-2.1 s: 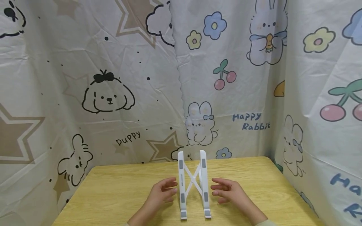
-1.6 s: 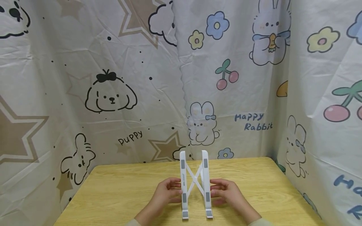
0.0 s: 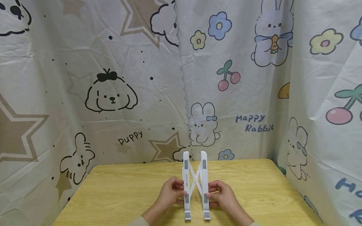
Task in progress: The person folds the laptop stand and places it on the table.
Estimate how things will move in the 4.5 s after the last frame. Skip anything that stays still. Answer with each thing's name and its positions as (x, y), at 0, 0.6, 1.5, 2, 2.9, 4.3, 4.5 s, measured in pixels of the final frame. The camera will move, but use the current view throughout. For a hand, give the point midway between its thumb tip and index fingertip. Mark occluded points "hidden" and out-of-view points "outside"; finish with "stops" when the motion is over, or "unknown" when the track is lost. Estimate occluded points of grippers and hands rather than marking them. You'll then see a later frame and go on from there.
white folding laptop stand: (196, 183) (196, 184) (197, 184) (197, 185) (203, 184) (208, 183) (209, 184)
left hand: (186, 186) (190, 186) (193, 189) (193, 203) (195, 201) (200, 202) (199, 201)
right hand: (205, 188) (201, 188) (203, 181) (199, 152) (207, 156) (212, 157) (213, 158)

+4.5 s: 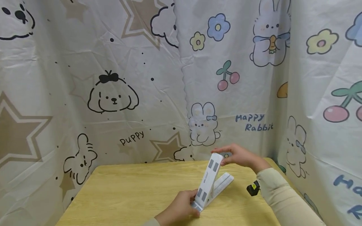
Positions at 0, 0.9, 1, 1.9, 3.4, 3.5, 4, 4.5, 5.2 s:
white folding laptop stand: (210, 182) (210, 188) (210, 188) (202, 188) (202, 193) (202, 193) (203, 192) (204, 190) (204, 189)
left hand: (200, 200) (195, 199) (194, 199) (189, 192) (215, 166) (214, 165) (212, 165) stops
right hand: (214, 157) (219, 164) (218, 163) (214, 165) (230, 193) (230, 194) (232, 200) (229, 202) (226, 204)

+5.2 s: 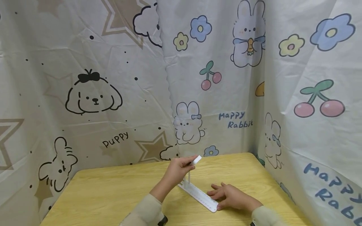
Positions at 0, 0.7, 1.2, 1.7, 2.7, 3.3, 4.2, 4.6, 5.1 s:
white folding laptop stand: (191, 186) (189, 187) (188, 188) (184, 189) (181, 189) stops
left hand: (196, 160) (192, 163) (188, 163) (182, 163) (177, 164) (173, 177) (177, 185) (177, 186) (177, 183)
right hand: (211, 199) (208, 201) (201, 204) (193, 205) (189, 202) (187, 182) (183, 185) (183, 184) (182, 180)

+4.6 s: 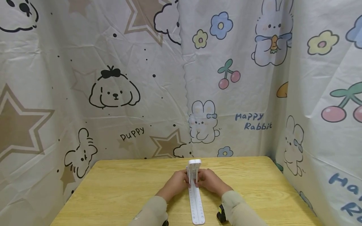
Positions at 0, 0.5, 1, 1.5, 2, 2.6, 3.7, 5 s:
left hand: (189, 184) (189, 181) (189, 176) (190, 170) (191, 172) (191, 176) (191, 186) (191, 188)
right hand: (195, 183) (194, 179) (194, 175) (193, 169) (195, 172) (195, 176) (194, 184) (195, 186)

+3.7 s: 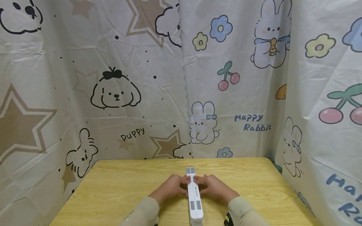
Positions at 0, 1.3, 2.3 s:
right hand: (193, 184) (194, 187) (203, 185)

